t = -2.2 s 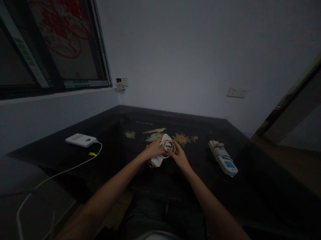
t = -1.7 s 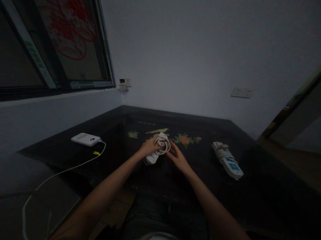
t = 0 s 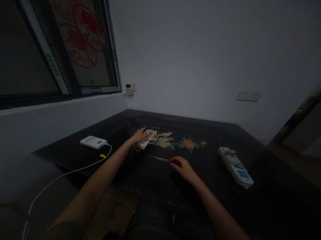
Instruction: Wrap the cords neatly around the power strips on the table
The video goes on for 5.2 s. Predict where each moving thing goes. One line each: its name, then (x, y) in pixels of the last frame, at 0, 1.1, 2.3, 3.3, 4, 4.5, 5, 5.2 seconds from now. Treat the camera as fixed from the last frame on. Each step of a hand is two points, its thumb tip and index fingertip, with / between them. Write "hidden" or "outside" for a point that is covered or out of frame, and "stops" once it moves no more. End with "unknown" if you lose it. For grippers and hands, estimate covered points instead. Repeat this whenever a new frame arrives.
white power strip with blue sockets: (236, 167) (236, 167) (189, 143) (191, 149) (192, 148) (191, 149) (187, 147) (186, 147)
right hand: (172, 164)/(169, 161) (227, 149)/(224, 146) (186, 146)/(199, 135) (198, 145)/(199, 140) (202, 144)/(204, 143) unknown

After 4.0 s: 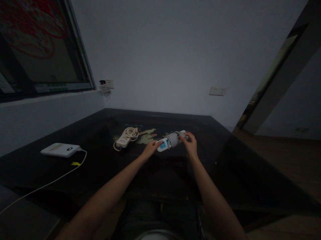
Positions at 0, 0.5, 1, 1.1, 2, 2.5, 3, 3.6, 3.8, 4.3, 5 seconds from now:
white power strip with blue sockets: (172, 141) (171, 142) (168, 141) (167, 141) (162, 134) (161, 134) (158, 131) (163, 137) (162, 137) (159, 135) (171, 154)
left hand: (162, 141)/(163, 146) (164, 144)/(164, 144) (161, 141)/(160, 142) (161, 142)/(160, 141) (152, 135)/(153, 135) (152, 134)/(152, 136) (148, 133)/(149, 134) (152, 136)/(154, 137) (152, 136)/(153, 138) (151, 134)/(151, 136) (162, 149)/(161, 149)

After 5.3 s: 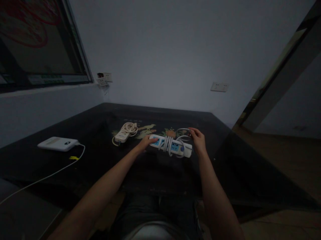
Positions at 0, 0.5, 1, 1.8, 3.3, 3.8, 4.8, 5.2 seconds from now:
white power strip with blue sockets: (170, 145) (158, 127) (163, 135) (163, 130) (166, 135) (158, 128) (174, 162) (168, 134)
left hand: (158, 139)/(159, 140) (149, 128)/(150, 129) (155, 133)/(155, 134) (150, 129)/(152, 129) (153, 132)/(154, 133) (149, 129)/(149, 129) (163, 151)/(163, 151) (153, 131)/(155, 132)
right hand: (190, 130)/(188, 129) (181, 136)/(179, 137) (191, 129)/(190, 127) (186, 131)/(185, 130) (195, 129)/(194, 128) (183, 132)/(182, 130) (205, 128)/(205, 127) (183, 132)/(181, 131)

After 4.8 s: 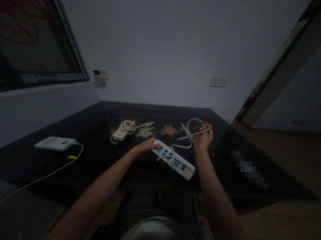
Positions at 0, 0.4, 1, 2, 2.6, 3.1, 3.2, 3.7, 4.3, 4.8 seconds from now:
white power strip with blue sockets: (173, 159) (167, 131) (160, 129) (159, 133) (170, 145) (164, 126) (160, 123) (160, 131) (161, 133) (170, 142)
left hand: (162, 148)/(162, 148) (151, 128)/(154, 129) (152, 128)/(151, 130) (154, 133)/(153, 133) (160, 139)/(160, 140) (150, 126)/(153, 128) (149, 125)/(151, 126) unknown
right hand: (204, 124)/(204, 123) (181, 128)/(180, 128) (186, 143)/(184, 144) (186, 107)/(187, 108) (179, 109)/(179, 115) (181, 131)/(180, 134) (182, 134)/(181, 139) (185, 138)/(186, 145) (193, 134)/(192, 141) (194, 104)/(190, 109)

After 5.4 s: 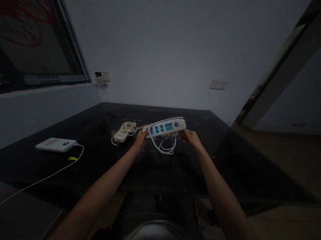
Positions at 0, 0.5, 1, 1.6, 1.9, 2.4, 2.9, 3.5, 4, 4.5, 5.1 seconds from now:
white power strip with blue sockets: (165, 127) (158, 129) (160, 132) (162, 135) (162, 137) (159, 133) (161, 135) (166, 132) (163, 127) (156, 126) (158, 129)
left hand: (151, 129)/(154, 129) (151, 130)/(150, 131) (155, 133)/(153, 133) (156, 134)/(155, 135) (156, 135)/(155, 135) (148, 130)/(150, 131) (149, 130)/(152, 130) (152, 131)/(154, 131) (148, 128)/(150, 128) (143, 127)/(144, 128) (145, 128)/(146, 130)
right hand: (181, 129)/(182, 136) (182, 133)/(184, 140) (181, 132)/(181, 140) (179, 132)/(177, 138) (180, 130)/(178, 134) (195, 124)/(192, 127) (199, 123)/(195, 126) (181, 130)/(179, 132) (177, 132)/(175, 135) (174, 142)/(173, 145) (187, 159)/(186, 164)

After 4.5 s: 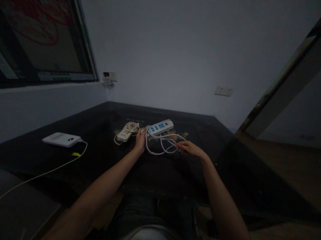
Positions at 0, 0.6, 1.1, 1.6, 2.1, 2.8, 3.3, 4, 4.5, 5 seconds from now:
white power strip with blue sockets: (160, 128) (161, 132) (161, 136) (162, 137) (161, 131) (168, 139) (173, 151) (160, 128) (159, 129) (165, 132)
left hand: (147, 129)/(147, 129) (149, 130)/(149, 131) (152, 132)/(151, 133) (153, 133)/(152, 134) (150, 130)/(150, 131) (155, 133)/(154, 135) (159, 138)/(158, 139) (146, 128)/(147, 130) (146, 129)/(147, 130) (152, 132)/(152, 133)
right hand: (177, 145)/(175, 149) (189, 164)/(187, 169) (190, 160)/(189, 165) (180, 149)/(187, 152) (186, 144)/(186, 147) (191, 140)/(189, 141) (185, 140)/(186, 146) (181, 150)/(180, 150) (183, 148)/(186, 140) (181, 140)/(182, 134)

